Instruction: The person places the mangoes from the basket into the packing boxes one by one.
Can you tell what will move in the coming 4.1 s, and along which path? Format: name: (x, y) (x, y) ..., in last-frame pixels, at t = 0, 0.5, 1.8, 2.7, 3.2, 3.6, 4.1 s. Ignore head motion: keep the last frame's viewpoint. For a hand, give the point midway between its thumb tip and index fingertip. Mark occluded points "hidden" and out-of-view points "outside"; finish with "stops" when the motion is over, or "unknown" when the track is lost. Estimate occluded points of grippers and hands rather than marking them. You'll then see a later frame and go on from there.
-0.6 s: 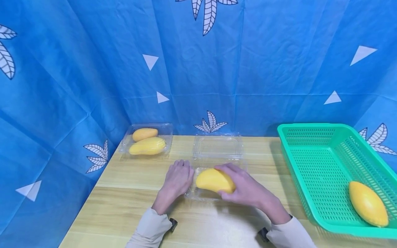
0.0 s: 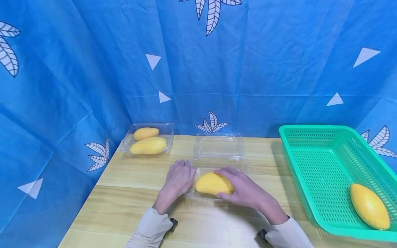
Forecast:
right hand: (213, 184) (212, 185) (219, 177) (256, 166) (286, 163) (310, 165) (329, 173)

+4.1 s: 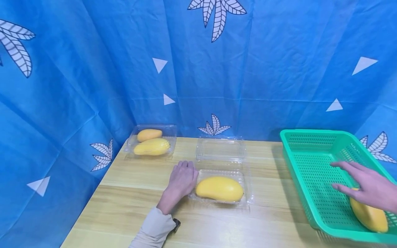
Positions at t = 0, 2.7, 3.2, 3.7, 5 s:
orange-yellow oval mango: (369, 212) hidden (350, 181) (350, 174) (338, 165)

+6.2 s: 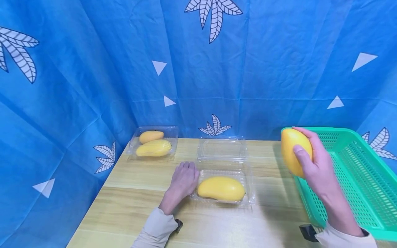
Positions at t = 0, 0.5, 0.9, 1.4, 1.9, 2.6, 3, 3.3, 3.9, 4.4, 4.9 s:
orange-yellow oval mango: (297, 152) (274, 146) (266, 142) (243, 151) (239, 160) (230, 164) stops
right hand: (292, 138) (269, 138) (254, 138) (236, 152) (231, 161) (229, 168) (229, 170) (229, 171) (231, 160) (249, 148) (247, 153)

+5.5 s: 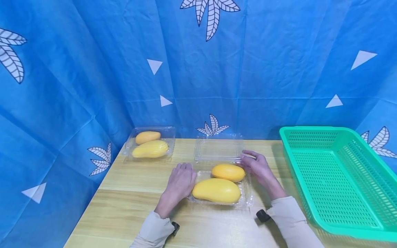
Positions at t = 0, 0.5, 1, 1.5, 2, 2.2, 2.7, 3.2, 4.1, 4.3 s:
left hand: (189, 174) (189, 173) (190, 171) (191, 166) (191, 162) (189, 159) (188, 175) (187, 180) (187, 188) (187, 188)
right hand: (241, 155) (241, 151) (243, 148) (243, 146) (242, 151) (242, 154) (242, 159) (244, 165) (245, 159) (240, 161)

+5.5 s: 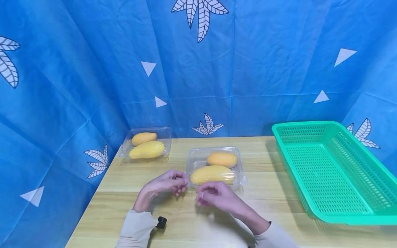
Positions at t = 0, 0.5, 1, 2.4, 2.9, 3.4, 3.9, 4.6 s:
clear plastic clamshell box: (215, 167) (215, 168) (215, 168) (215, 155) stops
left hand: (184, 186) (184, 185) (184, 185) (186, 169) stops
right hand: (196, 195) (189, 199) (188, 189) (187, 171) (188, 171) (190, 179) (202, 171) (238, 148)

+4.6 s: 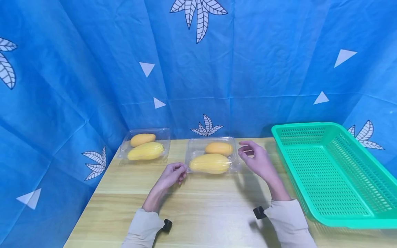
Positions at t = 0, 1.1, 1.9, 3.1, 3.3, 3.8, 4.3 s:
left hand: (185, 170) (188, 172) (221, 174) (231, 168) (231, 167) stops
right hand: (237, 149) (238, 159) (235, 159) (233, 158) stops

